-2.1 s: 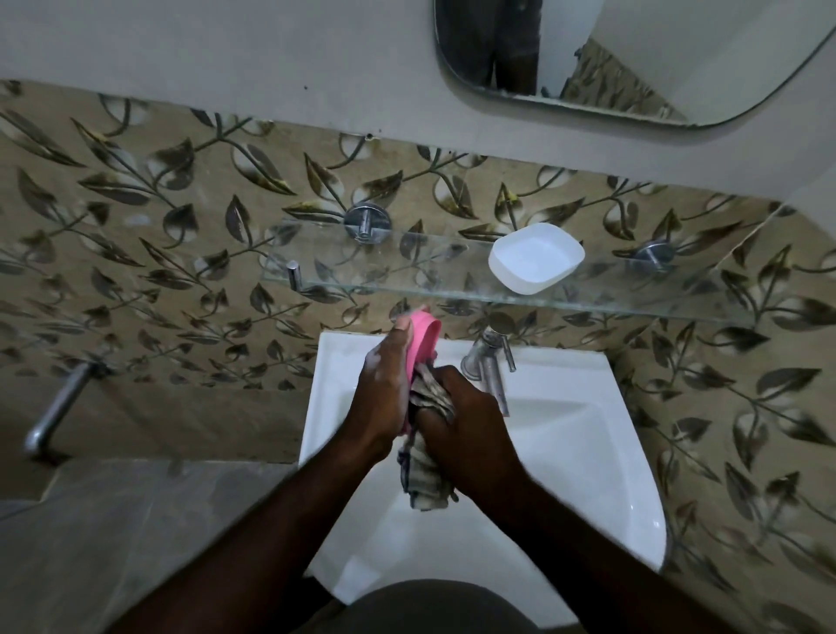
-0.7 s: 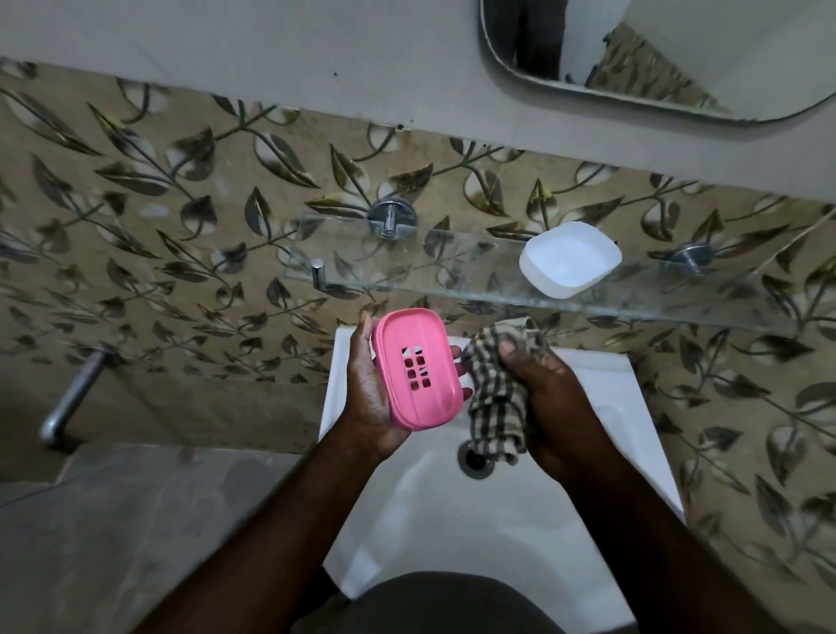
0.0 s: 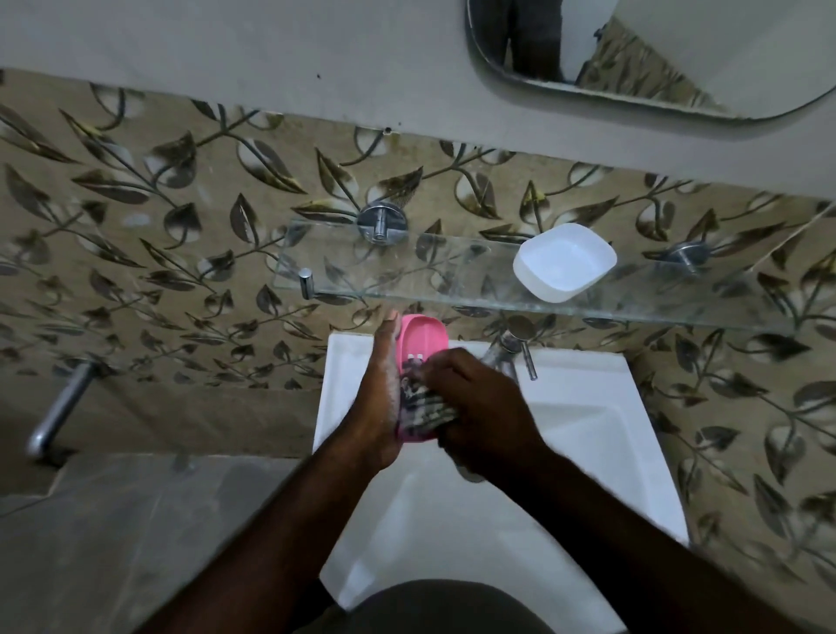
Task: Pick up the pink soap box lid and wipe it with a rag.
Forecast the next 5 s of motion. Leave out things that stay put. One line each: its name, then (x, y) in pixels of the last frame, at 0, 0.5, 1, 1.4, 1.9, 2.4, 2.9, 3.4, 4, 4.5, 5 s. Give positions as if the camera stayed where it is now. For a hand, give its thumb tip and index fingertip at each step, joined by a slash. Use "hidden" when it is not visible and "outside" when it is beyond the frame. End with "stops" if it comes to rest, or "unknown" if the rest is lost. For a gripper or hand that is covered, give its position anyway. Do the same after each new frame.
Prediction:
pink slotted soap box lid: (419, 370) (419, 369) (422, 342) (419, 337) (419, 338) (435, 394) (439, 355) (419, 376) (418, 388) (407, 388) (416, 358)
checkered rag: (426, 403) (448, 418) (443, 415) (441, 408) (443, 399) (447, 361) (463, 455) (439, 440) (450, 396) (420, 374) (441, 433)
left hand: (402, 314)/(452, 357) (416, 310)/(439, 343) (409, 307)/(445, 339) (405, 302)/(445, 333) (403, 306)/(447, 333) (421, 319)/(460, 339) (421, 317)/(460, 348) (394, 315)/(437, 347) (396, 326)/(461, 354) (381, 322)/(424, 342) (403, 313)/(431, 343)
right hand: (427, 413)/(412, 377) (429, 390)/(432, 393) (420, 373)/(419, 371) (420, 363)/(417, 360) (417, 356)/(417, 366) (448, 374)/(434, 334) (424, 401)/(423, 424) (453, 429)/(412, 406) (453, 407)/(433, 368) (445, 394)/(413, 355) (428, 396)/(423, 405)

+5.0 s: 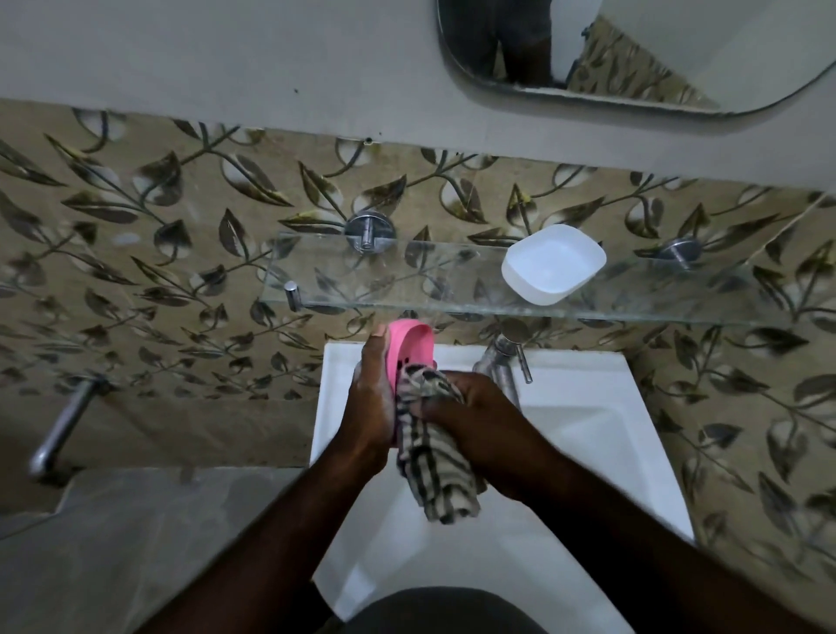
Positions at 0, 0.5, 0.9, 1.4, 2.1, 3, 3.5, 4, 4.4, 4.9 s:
pink slotted soap box lid: (408, 366) (399, 387) (412, 388) (423, 421) (459, 437) (451, 440) (458, 424) (458, 400) (467, 402) (478, 417)
checkered rag: (432, 442) (430, 389) (438, 480) (490, 429) (525, 495) (507, 442) (514, 428) (516, 451) (523, 450) (534, 420)
left hand: (391, 322)/(423, 350) (378, 339)/(421, 340) (391, 354)/(423, 364) (408, 362)/(428, 376) (428, 383)/(478, 407) (464, 388)/(494, 380) (486, 373)/(474, 366) (467, 354)/(469, 356) (459, 351)/(490, 356) (489, 348)/(494, 359)
right hand: (418, 405)/(415, 414) (424, 346)/(419, 350) (417, 443)/(420, 446) (497, 384)/(479, 380) (500, 447)/(489, 435) (491, 399)/(490, 381) (498, 374)/(488, 370) (489, 402)/(478, 401) (491, 412)/(484, 410) (506, 376)/(502, 372)

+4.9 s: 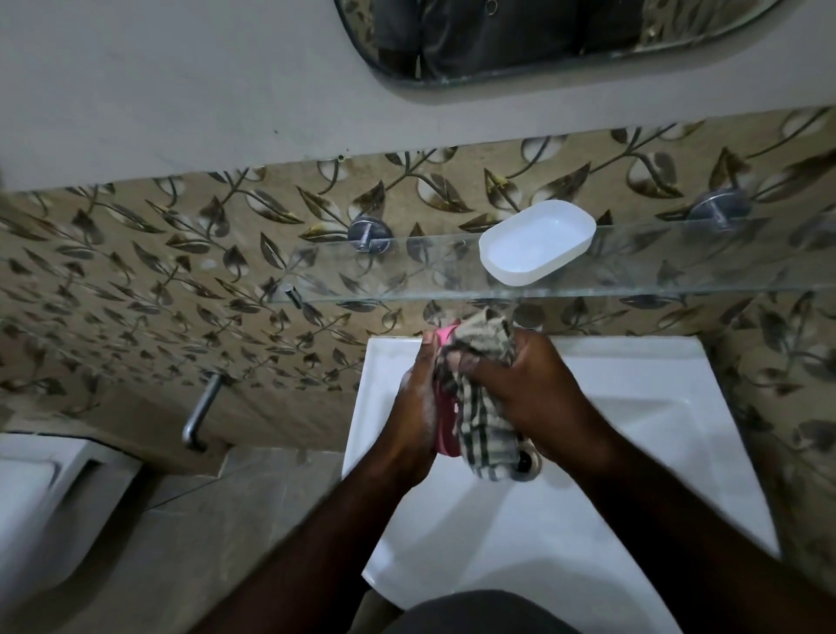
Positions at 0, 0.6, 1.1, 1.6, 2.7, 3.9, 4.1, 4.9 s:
pink slotted soap box lid: (445, 396) (444, 365) (434, 365) (425, 367) (421, 354) (414, 340) (410, 348) (408, 349)
checkered rag: (482, 397) (468, 448) (458, 448) (449, 439) (459, 429) (458, 449) (460, 426) (465, 428)
left hand: (441, 329)/(475, 343) (422, 328)/(466, 360) (405, 317)/(460, 347) (392, 317)/(438, 338) (387, 307)/(432, 322) (412, 314)/(428, 313) (395, 311)/(422, 310) (390, 313)/(423, 315)
right hand: (453, 355)/(450, 351) (428, 423)/(437, 418) (417, 430)/(426, 414) (416, 441)/(422, 431) (426, 407)/(435, 399) (429, 401)/(423, 382) (434, 392)/(433, 369) (442, 399)/(440, 381)

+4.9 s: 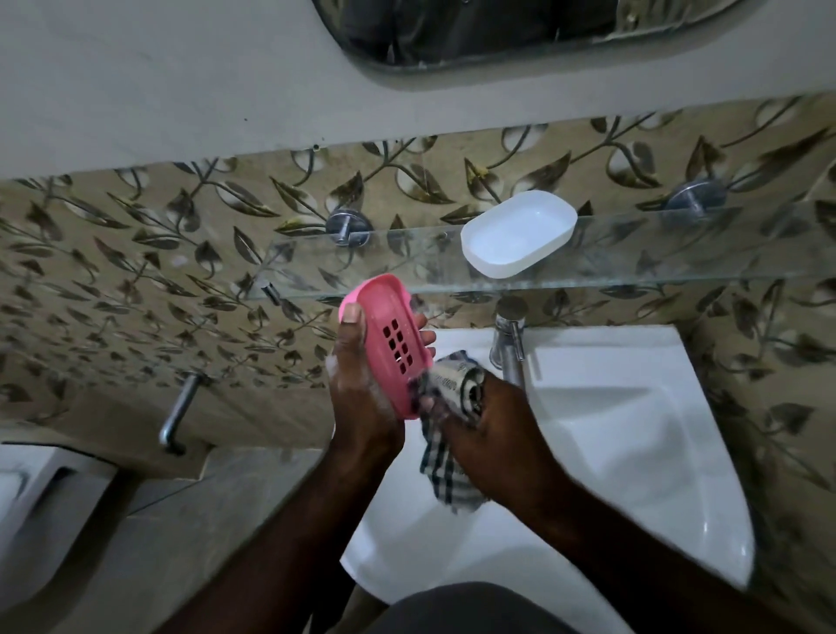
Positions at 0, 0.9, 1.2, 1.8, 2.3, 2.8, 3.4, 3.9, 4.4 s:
pink slotted soap box lid: (391, 345) (413, 371) (435, 398) (416, 384) (404, 381) (423, 385) (431, 408) (443, 407) (448, 427)
checkered rag: (451, 424) (472, 408) (477, 369) (469, 404) (466, 443) (514, 419) (470, 375) (490, 390) (477, 374)
left hand: (371, 309)/(405, 310) (380, 324)/(416, 303) (405, 347)/(459, 346) (386, 330)/(436, 330) (363, 327)/(424, 331) (377, 323)/(451, 339) (389, 343)/(447, 354) (421, 341)/(469, 363) (421, 347)/(477, 371)
right hand: (427, 395)/(425, 377) (449, 379)/(450, 366) (452, 336)/(454, 326) (452, 383)/(448, 362) (437, 428)/(440, 418) (488, 381)/(484, 369) (464, 387)/(454, 353) (473, 380)/(477, 355) (478, 374)/(461, 344)

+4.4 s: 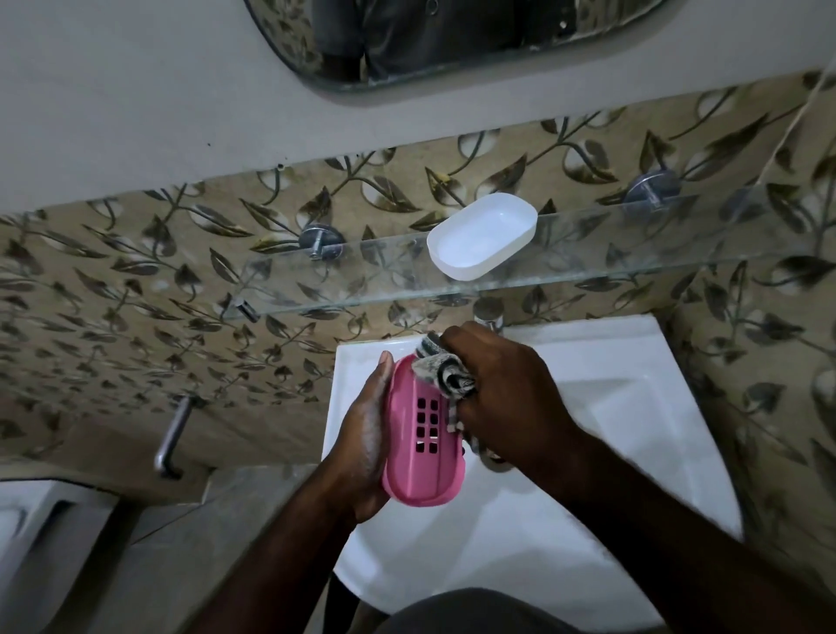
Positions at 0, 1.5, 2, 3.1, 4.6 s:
pink slotted soap box lid: (423, 429) (399, 389) (398, 385) (401, 416) (379, 359)
checkered rag: (445, 375) (429, 458) (431, 465) (430, 383) (410, 445)
left hand: (392, 353)/(449, 372) (352, 344)/(424, 356) (347, 342)/(422, 350) (367, 351)/(432, 354) (335, 321)/(411, 335)
right hand: (447, 375)/(428, 347) (403, 445)/(385, 412) (400, 458)/(390, 423) (409, 365)/(405, 337) (380, 406)/(372, 385)

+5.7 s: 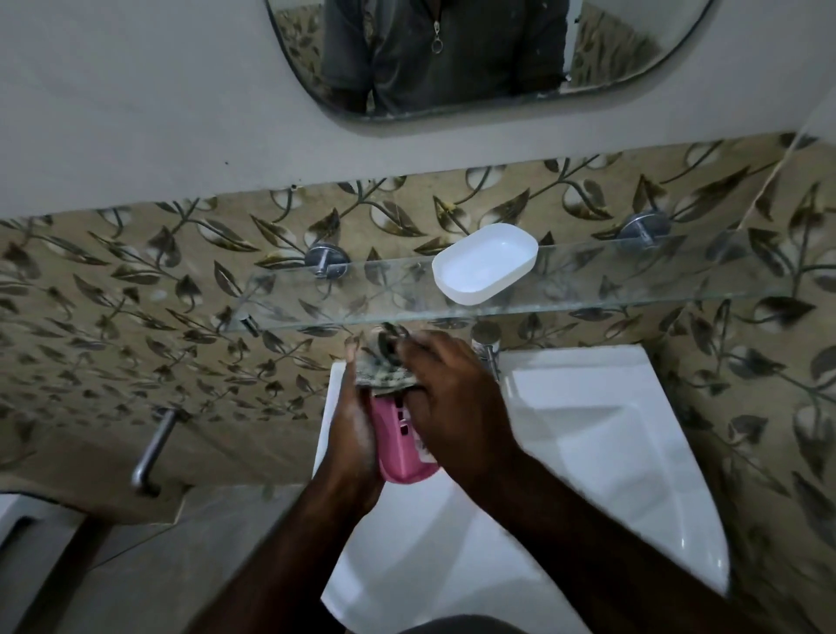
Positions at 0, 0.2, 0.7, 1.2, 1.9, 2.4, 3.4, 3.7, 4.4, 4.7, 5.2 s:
pink slotted soap box lid: (401, 422) (400, 431) (409, 393) (423, 447) (433, 441) (439, 370) (394, 402) (408, 363) (366, 409) (367, 414) (386, 405)
checkered rag: (387, 367) (413, 389) (445, 514) (479, 438) (478, 449) (389, 425) (424, 380) (371, 405) (428, 435) (429, 426) (410, 417)
left hand: (361, 351)/(411, 351) (372, 362)/(419, 373) (383, 359)/(409, 353) (447, 424)/(472, 415) (463, 484)/(463, 438) (409, 419)/(411, 439) (389, 413)/(372, 432) (377, 408)/(371, 427) (370, 429)/(343, 451) (374, 435)/(368, 444) (391, 416)/(372, 439)
right hand: (416, 385)/(396, 347) (427, 391)/(414, 366) (418, 453)/(435, 477) (460, 412)/(471, 387) (446, 437)/(448, 406) (402, 439)/(377, 387) (438, 394)/(418, 351) (385, 422)/(358, 368) (420, 402)/(412, 377) (427, 392)/(402, 369) (413, 400)/(393, 355)

